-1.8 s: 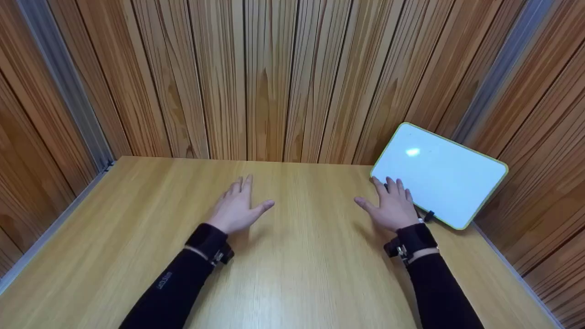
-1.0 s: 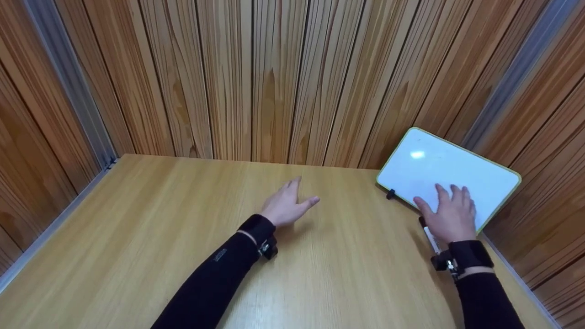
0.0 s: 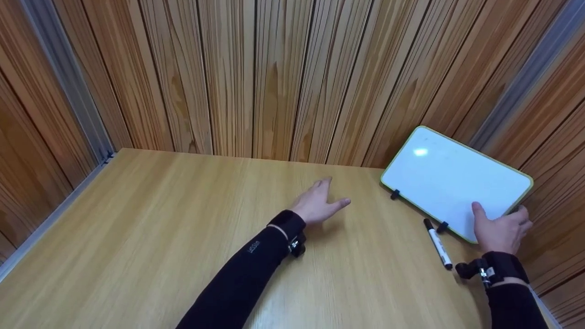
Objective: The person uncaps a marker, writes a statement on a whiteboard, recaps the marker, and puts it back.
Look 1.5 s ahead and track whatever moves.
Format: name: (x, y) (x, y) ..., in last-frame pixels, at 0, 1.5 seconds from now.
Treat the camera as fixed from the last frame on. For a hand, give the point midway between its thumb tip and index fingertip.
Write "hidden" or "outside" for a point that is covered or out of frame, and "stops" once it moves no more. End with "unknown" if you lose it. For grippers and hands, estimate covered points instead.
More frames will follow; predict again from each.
right hand: (505, 206) (481, 204)

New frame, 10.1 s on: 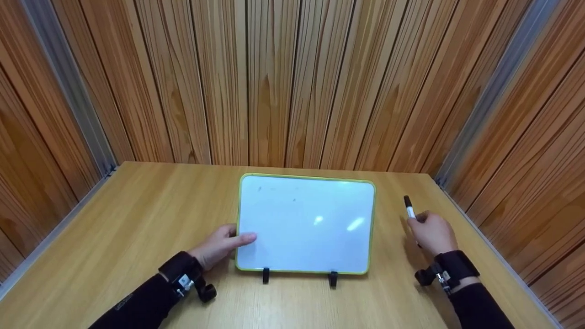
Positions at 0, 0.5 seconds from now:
white marker pen: (414, 219) (402, 191)
black marker cap: (408, 201) (395, 171)
left hand: (262, 232) (228, 190)
right hand: (416, 222) (406, 196)

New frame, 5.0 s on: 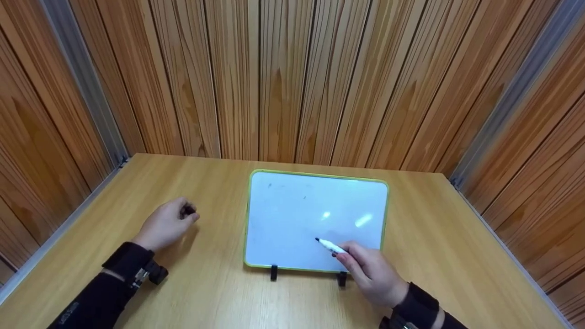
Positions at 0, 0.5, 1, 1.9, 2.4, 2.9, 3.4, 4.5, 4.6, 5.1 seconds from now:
white marker pen: (340, 251) (330, 249) (320, 245) (317, 244) (315, 245) (314, 251) (314, 256) (325, 248) stops
black marker cap: (186, 211) (177, 215) (172, 218) (174, 220) stops
left hand: (202, 215) (189, 219) (183, 224) (235, 204) (281, 228) (302, 247) (299, 254) (294, 236) (289, 230) (256, 202)
right hand: (342, 259) (331, 256) (320, 252) (316, 251) (315, 251) (311, 256) (310, 257) (318, 247) stops

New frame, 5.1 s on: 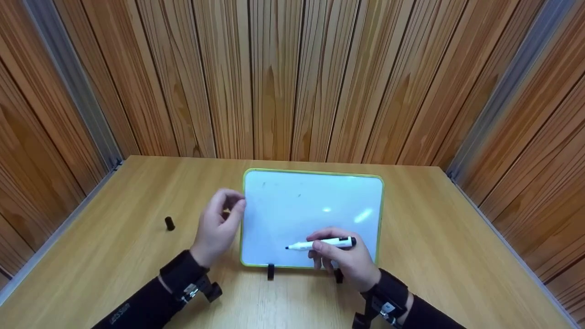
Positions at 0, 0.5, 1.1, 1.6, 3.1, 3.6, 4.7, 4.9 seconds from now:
white marker pen: (322, 244) (322, 243) (324, 240) (305, 228) (300, 225) (300, 228) (299, 243) (297, 246)
left hand: (250, 201) (262, 212) (275, 220) stops
right hand: (315, 244) (316, 242) (316, 238) (298, 225) (292, 222) (291, 226) (288, 242) (286, 246)

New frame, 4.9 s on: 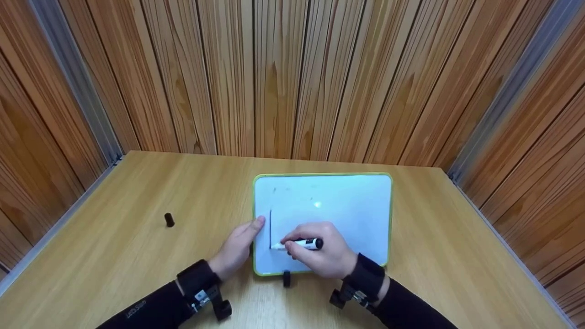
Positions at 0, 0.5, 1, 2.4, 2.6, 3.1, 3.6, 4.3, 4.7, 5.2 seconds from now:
white marker pen: (298, 245) (298, 246) (301, 235) (307, 232) (309, 231) (314, 230) (320, 223) (318, 218) (318, 222) (316, 229)
right hand: (287, 245) (287, 246) (291, 233) (297, 230) (299, 229) (305, 228) (311, 222) (310, 216) (309, 221) (307, 228)

